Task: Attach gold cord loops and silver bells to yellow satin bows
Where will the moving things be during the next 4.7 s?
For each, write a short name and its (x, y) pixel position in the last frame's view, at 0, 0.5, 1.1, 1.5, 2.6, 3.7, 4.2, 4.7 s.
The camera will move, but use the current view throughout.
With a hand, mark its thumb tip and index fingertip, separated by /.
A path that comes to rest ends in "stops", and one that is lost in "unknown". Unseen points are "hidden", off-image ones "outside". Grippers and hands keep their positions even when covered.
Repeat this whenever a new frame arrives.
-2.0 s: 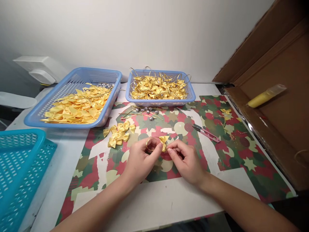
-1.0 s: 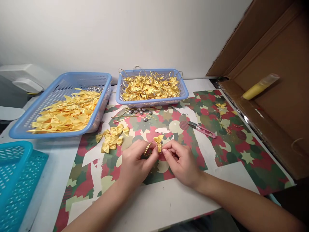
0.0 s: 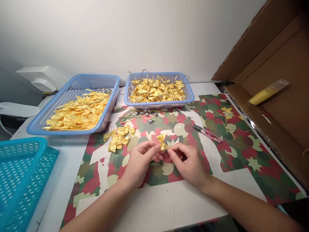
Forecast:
yellow satin bow with gold cord loop and silver bell: (163, 142) (163, 143) (164, 144) (165, 144) (166, 151) (170, 145) (170, 148) (176, 150)
left hand: (163, 145)/(161, 148) (164, 146)/(161, 149) (166, 148)/(163, 151) (167, 150)/(163, 153) (160, 152)/(164, 155) (156, 152)/(166, 147) (167, 156)/(167, 162) (176, 156)/(176, 160)
right hand: (170, 151)/(170, 158) (172, 151)/(167, 158) (171, 151)/(167, 158) (171, 152)/(167, 157) (175, 149)/(171, 155) (190, 145)/(190, 146) (190, 140)/(191, 143) (177, 143)/(177, 146)

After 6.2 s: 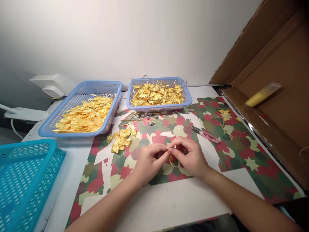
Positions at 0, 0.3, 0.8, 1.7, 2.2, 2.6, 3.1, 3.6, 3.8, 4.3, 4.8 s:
yellow satin bow with gold cord loop and silver bell: (171, 159) (168, 152) (163, 148) (167, 155) (166, 153) stops
left hand: (170, 151)/(172, 157) (167, 146)/(169, 150) (161, 142)/(165, 143) (167, 152)/(170, 156) (164, 149)/(168, 148) (160, 146)/(161, 152) (162, 150)/(158, 159) (162, 154)/(159, 161) (162, 155)/(159, 160) (165, 157)/(162, 161) (166, 154)/(164, 160)

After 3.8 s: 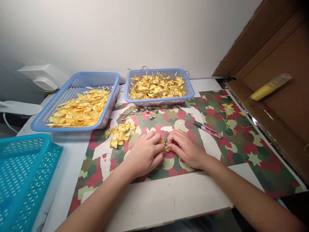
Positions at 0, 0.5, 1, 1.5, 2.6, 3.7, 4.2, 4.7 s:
left hand: (162, 150)/(159, 156) (165, 152)/(163, 156) (166, 149)/(164, 155) (165, 142)/(169, 144) (170, 142)/(173, 140) (176, 138)/(171, 142) (174, 135)/(171, 137) (174, 132)/(170, 136)
right hand: (170, 143)/(173, 148) (169, 144)/(172, 149) (169, 146)/(170, 150) (171, 143)/(173, 148) (181, 136)/(183, 141) (169, 143)/(170, 145) (168, 144)/(168, 148) (170, 146)/(167, 151)

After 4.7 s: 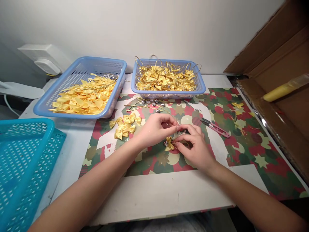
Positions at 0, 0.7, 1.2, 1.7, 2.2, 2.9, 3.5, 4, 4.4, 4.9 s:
pink thread snips: (215, 128) (215, 128) (215, 128) (215, 128) (215, 128) (215, 128) (215, 128) (215, 128) (215, 128) (212, 122)
left hand: (183, 127)/(178, 131) (184, 128)/(179, 132) (180, 125)/(178, 128) (180, 123)/(177, 126) (181, 121)/(177, 125) (179, 117)/(174, 120) (183, 119)/(179, 125) (181, 116)/(175, 123) (179, 116)/(172, 120) (177, 115)/(172, 119)
right hand: (176, 142)/(172, 146) (175, 141)/(172, 145) (174, 140)/(173, 145) (176, 140)/(173, 144) (175, 140)/(173, 144) (177, 140)/(177, 146) (176, 142)/(174, 144) (177, 141)/(179, 147) (191, 127)/(189, 127) (208, 123)/(214, 126)

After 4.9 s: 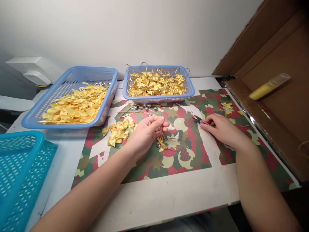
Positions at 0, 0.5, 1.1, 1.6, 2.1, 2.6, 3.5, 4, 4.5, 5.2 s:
yellow satin bow with gold cord loop and silver bell: (161, 144) (162, 144) (161, 144) (162, 144) (161, 145) (161, 145) (175, 140) (175, 134) (176, 135) (179, 137)
pink thread snips: (204, 122) (179, 142) (178, 142) (176, 142) (176, 142) (188, 126) (190, 124) stops
thin gold cord offcut: hidden hidden hidden hidden (160, 130) (152, 132) (140, 134) stops
left hand: (167, 119)/(163, 123) (164, 115)/(162, 121) (165, 115)/(162, 121) (165, 116)/(162, 121) (165, 116)/(162, 121) (155, 130)/(154, 131) (175, 140)/(171, 139) (171, 138)/(171, 140) (172, 139)/(172, 143) (174, 140)/(173, 142)
right hand: (200, 124)/(206, 127) (181, 141)/(184, 147) (179, 142)/(182, 147) (177, 141)/(180, 146) (178, 140)/(181, 146) (181, 131)/(182, 127) (184, 138)/(177, 144) (179, 137)/(181, 142) (181, 138)/(182, 145) (184, 138)/(189, 148)

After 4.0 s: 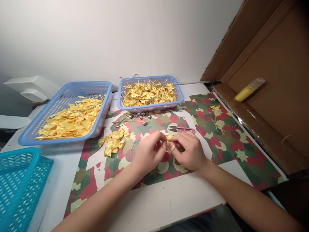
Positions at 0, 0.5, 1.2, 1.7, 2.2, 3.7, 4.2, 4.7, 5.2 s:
yellow satin bow with gold cord loop and silver bell: (169, 140) (170, 141) (172, 142) (170, 146) (168, 139) (168, 148) (168, 142) (170, 145) (171, 144)
pink thread snips: (182, 130) (182, 130) (182, 130) (182, 130) (182, 130) (182, 130) (182, 130) (183, 128) (185, 138)
left hand: (165, 143)/(164, 145) (166, 145)/(166, 149) (167, 146)/(166, 147) (172, 142)/(167, 138) (168, 140)/(162, 138) (172, 143)/(167, 150) (171, 140)/(162, 136) (173, 145)/(172, 141) (172, 145)/(173, 139)
right hand: (172, 142)/(174, 147) (174, 143)/(176, 150) (176, 143)/(181, 152) (176, 142)/(178, 147) (174, 144)/(171, 144) (174, 145)/(181, 156) (176, 138)/(177, 142) (180, 129)/(182, 128) (187, 140)/(186, 141)

